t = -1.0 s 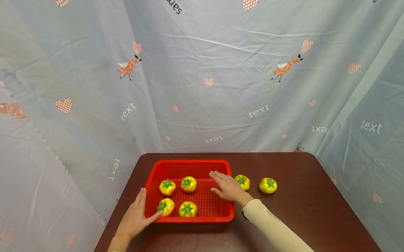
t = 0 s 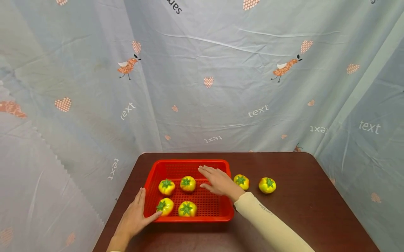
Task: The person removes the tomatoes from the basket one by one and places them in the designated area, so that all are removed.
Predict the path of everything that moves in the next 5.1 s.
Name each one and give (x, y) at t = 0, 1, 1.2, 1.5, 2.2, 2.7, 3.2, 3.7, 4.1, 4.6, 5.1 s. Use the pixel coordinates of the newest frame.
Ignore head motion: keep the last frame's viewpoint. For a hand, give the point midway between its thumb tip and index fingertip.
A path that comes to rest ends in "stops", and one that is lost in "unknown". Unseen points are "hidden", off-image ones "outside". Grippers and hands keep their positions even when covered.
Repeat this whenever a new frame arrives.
yellow tomato with green top: (187, 209) (187, 209) (187, 209) (187, 209) (186, 209) (186, 209) (186, 207) (188, 197) (191, 191) (195, 187) (201, 183)
right hand: (191, 178) (174, 198) (174, 200) (173, 203) (173, 208) (174, 209) (175, 205) (177, 194) (181, 190) (184, 186) (190, 182)

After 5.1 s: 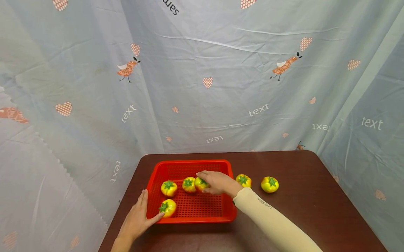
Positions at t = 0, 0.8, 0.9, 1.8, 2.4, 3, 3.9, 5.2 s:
yellow tomato with green top: (203, 183) (212, 177) (214, 176) (230, 168) (247, 167) (260, 166) (284, 173) (292, 183)
right hand: (191, 182) (201, 175) (203, 174) (219, 166) (236, 166) (248, 165) (272, 170) (280, 180)

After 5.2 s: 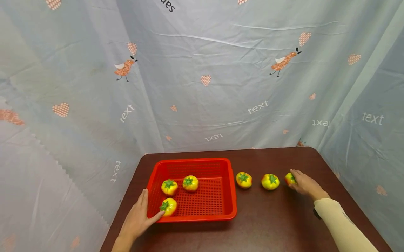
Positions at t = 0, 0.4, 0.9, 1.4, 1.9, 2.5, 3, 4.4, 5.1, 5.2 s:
right hand: (280, 177) (281, 180) (279, 179) (279, 179) (280, 179) (280, 179) (281, 179) (248, 163) (228, 160) (226, 160)

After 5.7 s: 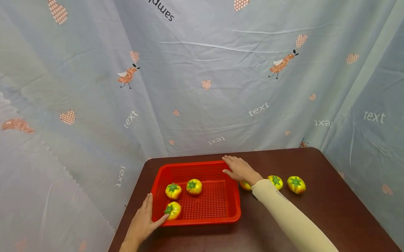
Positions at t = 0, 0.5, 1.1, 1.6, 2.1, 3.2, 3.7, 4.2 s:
right hand: (214, 164) (201, 166) (191, 174) (183, 181) (178, 189) (180, 186) stops

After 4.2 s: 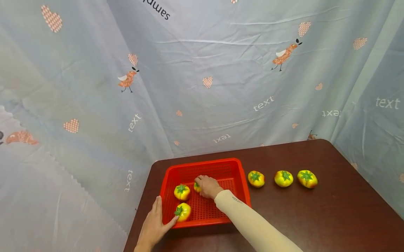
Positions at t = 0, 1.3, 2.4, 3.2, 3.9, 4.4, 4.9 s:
yellow tomato with green top: (201, 186) (208, 174) (218, 173) (232, 171) (252, 179) (260, 193) (262, 203)
right hand: (189, 186) (196, 175) (206, 174) (221, 172) (241, 180) (248, 193) (250, 202)

